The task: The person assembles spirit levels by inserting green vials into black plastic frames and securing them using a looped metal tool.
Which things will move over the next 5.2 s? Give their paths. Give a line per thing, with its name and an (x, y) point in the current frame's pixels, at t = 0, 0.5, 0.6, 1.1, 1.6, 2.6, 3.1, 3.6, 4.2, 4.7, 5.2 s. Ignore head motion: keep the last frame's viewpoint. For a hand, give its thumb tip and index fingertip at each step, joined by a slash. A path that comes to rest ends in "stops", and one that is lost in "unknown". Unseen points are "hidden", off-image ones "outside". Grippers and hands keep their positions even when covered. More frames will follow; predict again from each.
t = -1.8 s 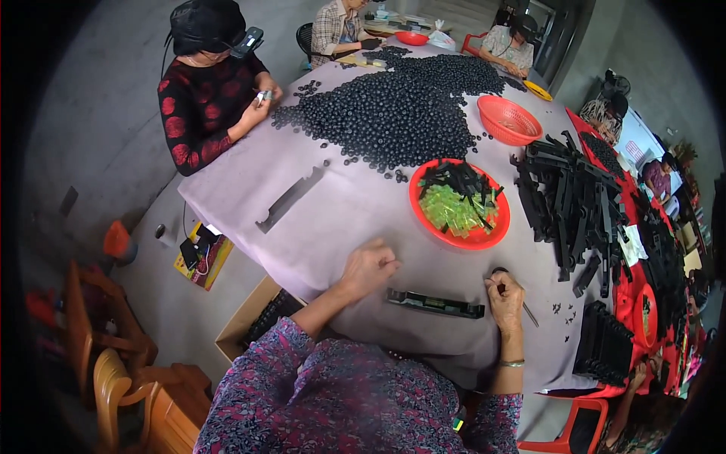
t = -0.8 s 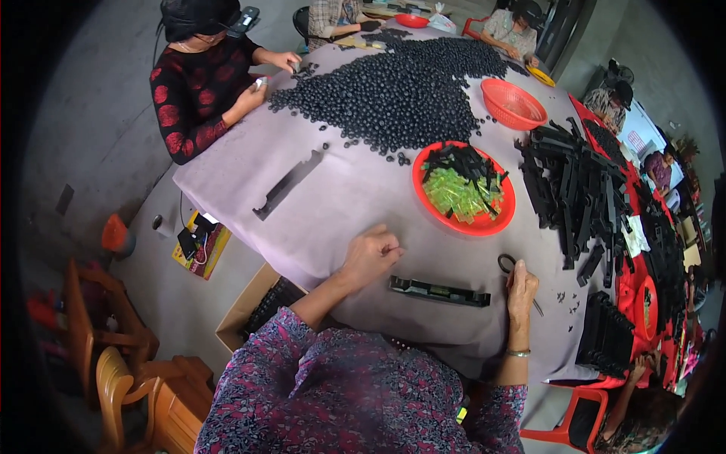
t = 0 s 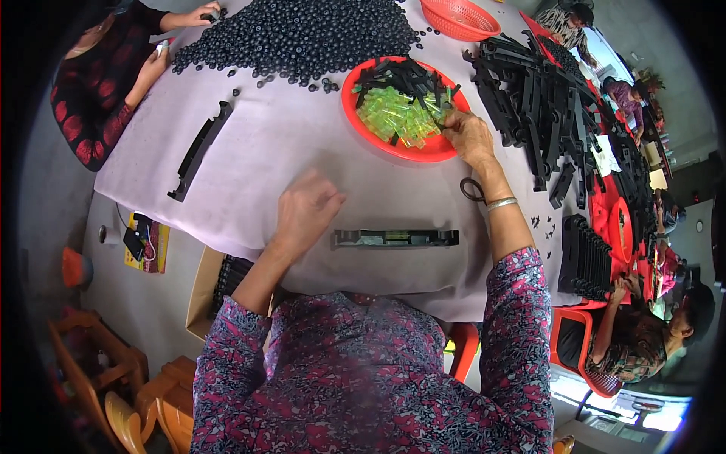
thin black plastic strip: (436, 118) (437, 118) (441, 125) (390, 217) (402, 234) (422, 233) (417, 234) stops
left hand: (336, 197)/(326, 199) (336, 197)/(326, 198) (337, 196)/(326, 198) (379, 221)/(379, 203) (390, 235)/(391, 233) (383, 252)/(387, 227) (395, 253)/(398, 231) (389, 251)/(394, 227) (388, 251)/(394, 229) (387, 250)/(395, 228) (389, 251)/(402, 242)
right hand: (447, 132)/(451, 125) (447, 134)/(454, 132) (449, 138)/(453, 134) (401, 218)/(399, 215) (406, 239)/(409, 228) (438, 238)/(442, 236) (432, 232)/(433, 230) (433, 233)/(436, 233) (436, 230)/(439, 231) stops

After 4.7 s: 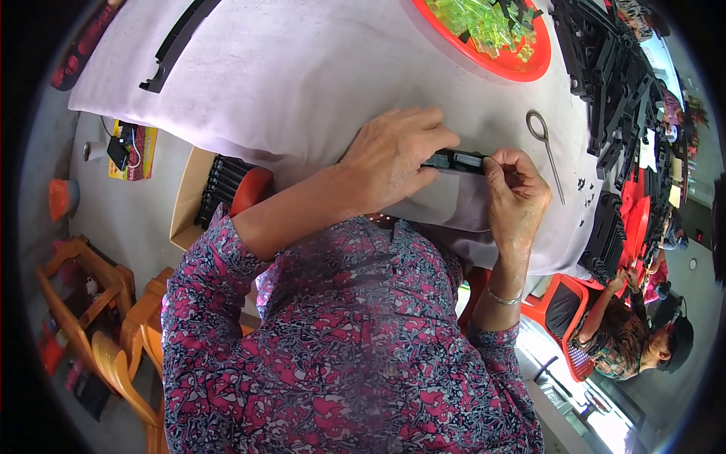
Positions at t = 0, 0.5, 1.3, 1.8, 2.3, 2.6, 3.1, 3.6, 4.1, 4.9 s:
black plastic spirit level frame: (440, 159) (449, 155) (461, 155) (453, 155) (455, 146) (455, 160) (455, 157) (452, 157) (453, 158) (462, 180)
thin black plastic strip: (465, 158) (465, 154) (465, 151) (457, 152) (458, 142) (459, 155) (459, 152) (453, 153) (455, 152) hidden
left hand: (429, 170)/(448, 145) (431, 171)/(452, 164) (427, 174)/(446, 159) (420, 173)/(446, 159) (423, 166)/(439, 151) (421, 180)/(440, 165) (418, 176)/(443, 164) (411, 178)/(439, 164) (420, 178)/(444, 164) (434, 179)/(455, 173)
right hand: (488, 160)/(493, 161) (488, 157)/(493, 157) (476, 169)/(478, 160) (458, 178)/(461, 162) (464, 170)/(464, 153) (463, 182)/(463, 167) (461, 182)/(464, 167) (462, 188)/(463, 175) (459, 186)/(461, 174) (492, 187)/(498, 176)

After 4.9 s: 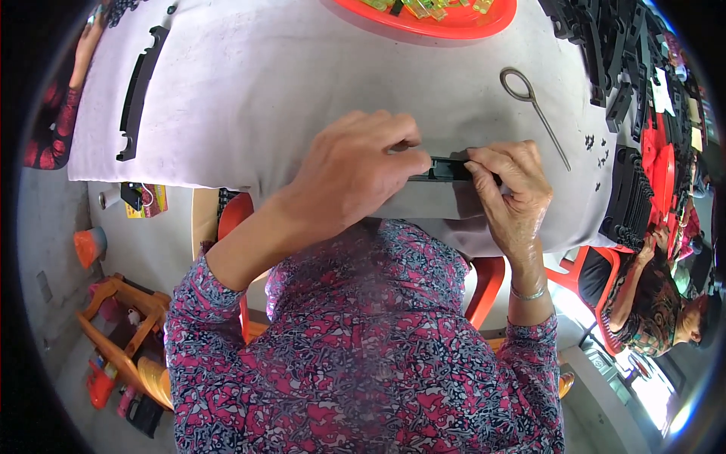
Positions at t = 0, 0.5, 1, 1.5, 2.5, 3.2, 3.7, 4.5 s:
black plastic spirit level frame: (429, 169) (429, 167) (423, 167) (423, 166) (429, 164) (427, 165) (426, 165) (419, 157)
looped metal tool: (540, 112) (540, 112) (526, 103) (578, 140) (517, 180) (553, 159) (544, 158) (523, 118)
left hand: (397, 174)/(416, 165) (396, 175)/(415, 168) (391, 189)/(416, 174) (401, 185)/(425, 169) (410, 191)/(424, 170) (403, 187)/(423, 169) (405, 187)/(422, 169) (400, 172)/(421, 161)
right hand: (473, 166)/(476, 154) (456, 166)/(456, 152) (508, 99)/(531, 84) (628, 116)/(587, 127) (502, 137)/(487, 178) (587, 129)/(544, 169) (590, 131)/(542, 164) (554, 104)/(512, 134)

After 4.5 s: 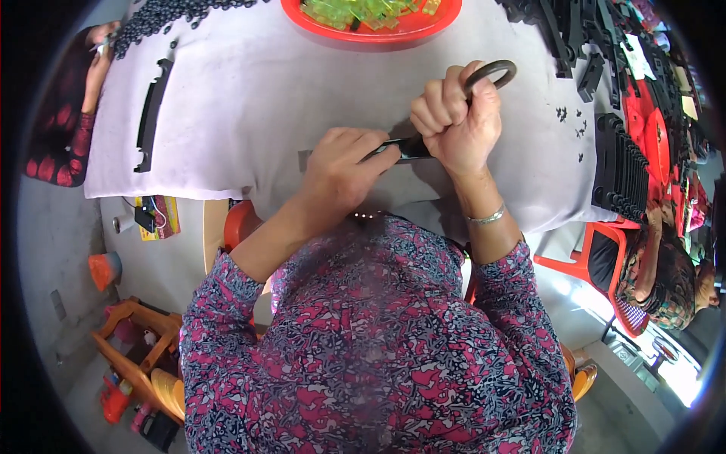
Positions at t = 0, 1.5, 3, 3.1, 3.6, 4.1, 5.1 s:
looped metal tool: (465, 91) (508, 116) (511, 126) (510, 126) (499, 103) (499, 93) (504, 116)
left hand: (378, 165)/(394, 152) (379, 159)/(394, 114) (373, 172)/(394, 153) (372, 173)/(394, 153) (368, 178)/(393, 157) (367, 178)/(391, 159) (357, 178)/(360, 149)
right hand: (487, 70)/(460, 107) (491, 75)/(493, 103) (541, 77)/(508, 125) (537, 76)/(507, 125) (506, 62)/(492, 109) (522, 61)/(493, 101) (413, 177)/(424, 143)

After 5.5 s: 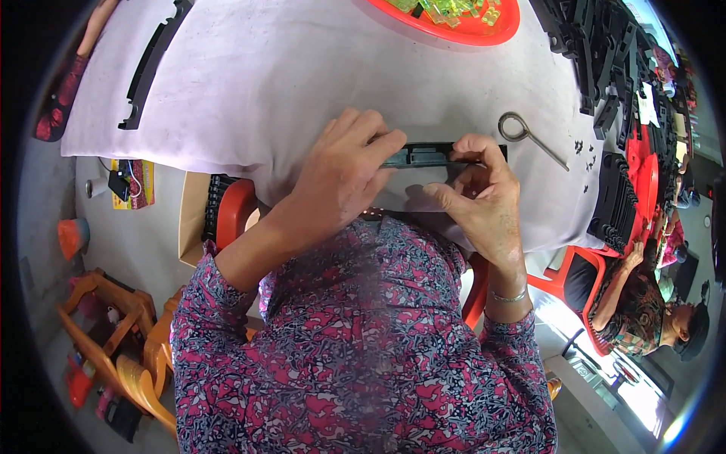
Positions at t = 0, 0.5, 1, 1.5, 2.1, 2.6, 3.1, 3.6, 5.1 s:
black plastic spirit level frame: (420, 154) (409, 156) (406, 163) (318, 80) (158, 65) (156, 62) (149, 61) stops
black plastic spirit level frame: hidden hidden hidden hidden hidden (586, 72) (582, 74) (435, 111) (422, 132)
left hand: (384, 170)/(399, 142) (388, 171)/(403, 143) (392, 176)/(407, 148) (286, 125)/(270, 92) (157, 105)/(138, 94) (152, 97)/(137, 86) (171, 89)/(150, 69) (390, 130)/(410, 61) (420, 145)/(441, 107)
right hand: (427, 189)/(456, 153) (429, 187)/(429, 170) (423, 182)/(431, 177) (422, 165)/(419, 149) (505, 120)/(525, 154) (577, 91)/(590, 95) (586, 93)/(577, 93) (472, 136)/(477, 131) (464, 131)/(479, 92)

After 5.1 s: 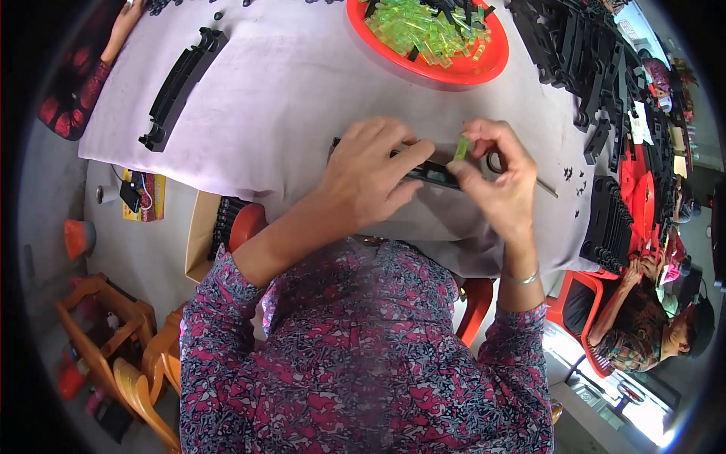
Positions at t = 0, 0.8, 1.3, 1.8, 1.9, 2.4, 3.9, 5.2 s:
looped metal tool: (522, 174) (522, 174) (522, 174) (522, 174) (522, 174) (522, 174) (514, 167) (508, 164)
green vial: (462, 149) (423, 186) (409, 167) (416, 161) (417, 160) hidden (405, 163) hidden
left hand: (411, 179)/(428, 144) (416, 197)/(421, 165) (393, 180)/(402, 143) (406, 171)/(413, 149) (408, 163)/(414, 149) (406, 166)/(411, 153) (371, 179)/(389, 139) (403, 185)/(408, 160)
right hand: (452, 165)/(464, 128) (435, 194)/(432, 178) (433, 174)/(432, 164) (426, 169)/(429, 163) (425, 168)/(429, 163) (423, 165)/(427, 161) (496, 164)/(519, 139) (552, 127)/(507, 164)

